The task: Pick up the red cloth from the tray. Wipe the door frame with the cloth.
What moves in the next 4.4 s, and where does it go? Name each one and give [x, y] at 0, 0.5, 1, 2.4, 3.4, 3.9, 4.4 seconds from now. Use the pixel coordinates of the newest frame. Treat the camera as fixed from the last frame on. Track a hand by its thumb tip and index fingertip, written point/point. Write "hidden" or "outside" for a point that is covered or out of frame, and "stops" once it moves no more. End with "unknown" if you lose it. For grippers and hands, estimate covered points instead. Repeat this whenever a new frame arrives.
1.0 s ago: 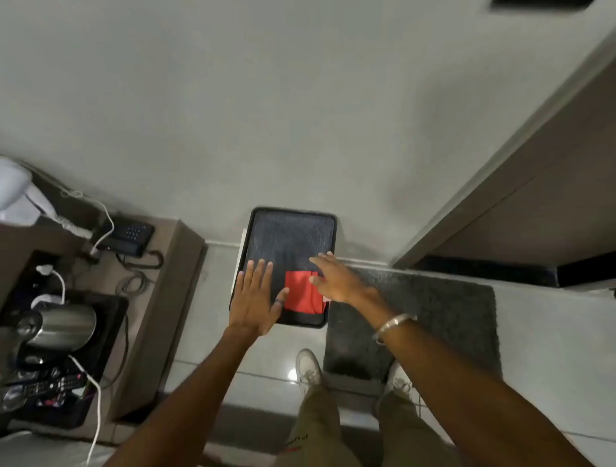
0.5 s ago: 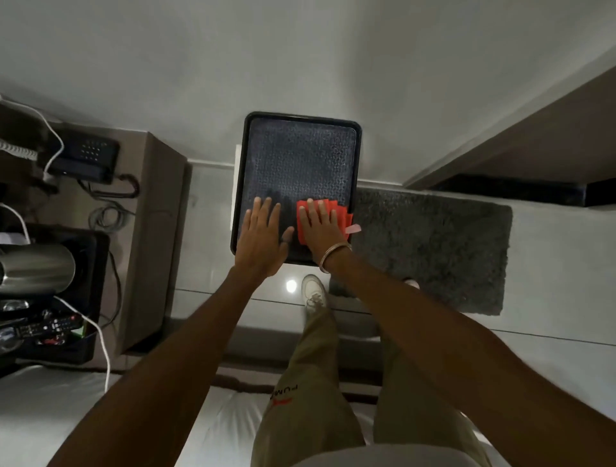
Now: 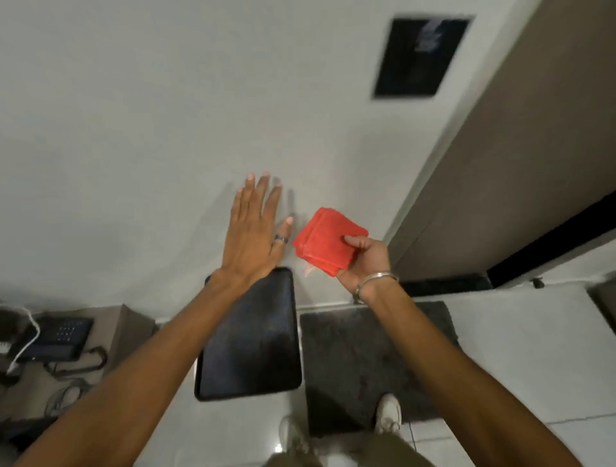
red cloth: [330, 241] outside outside outside outside outside outside
left hand: [287, 217]/[275, 184] outside outside outside outside outside unknown
right hand: [341, 242]/[336, 229] outside outside outside outside outside outside

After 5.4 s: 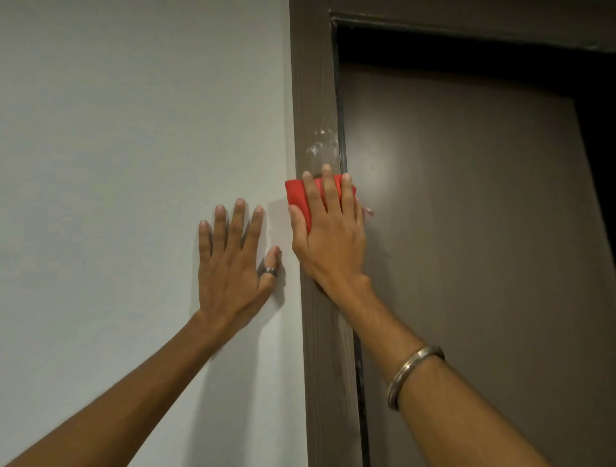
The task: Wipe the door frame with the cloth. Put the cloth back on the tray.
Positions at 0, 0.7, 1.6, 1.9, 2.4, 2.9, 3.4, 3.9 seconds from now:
red cloth: [319, 202] [320, 129] [295, 32] [303, 42] [312, 162] [325, 348] outside hidden
left hand: [274, 253]/[252, 210] [270, 176]/[251, 134] [271, 163]/[257, 118] [271, 167]/[256, 123] [279, 236]/[259, 193] [266, 407]/[241, 358] outside outside
right hand: [295, 209]/[313, 173] [293, 134]/[309, 104] [280, 34]/[285, 9] [287, 46]/[297, 21] [290, 169]/[305, 135] [294, 367]/[316, 325] outside outside

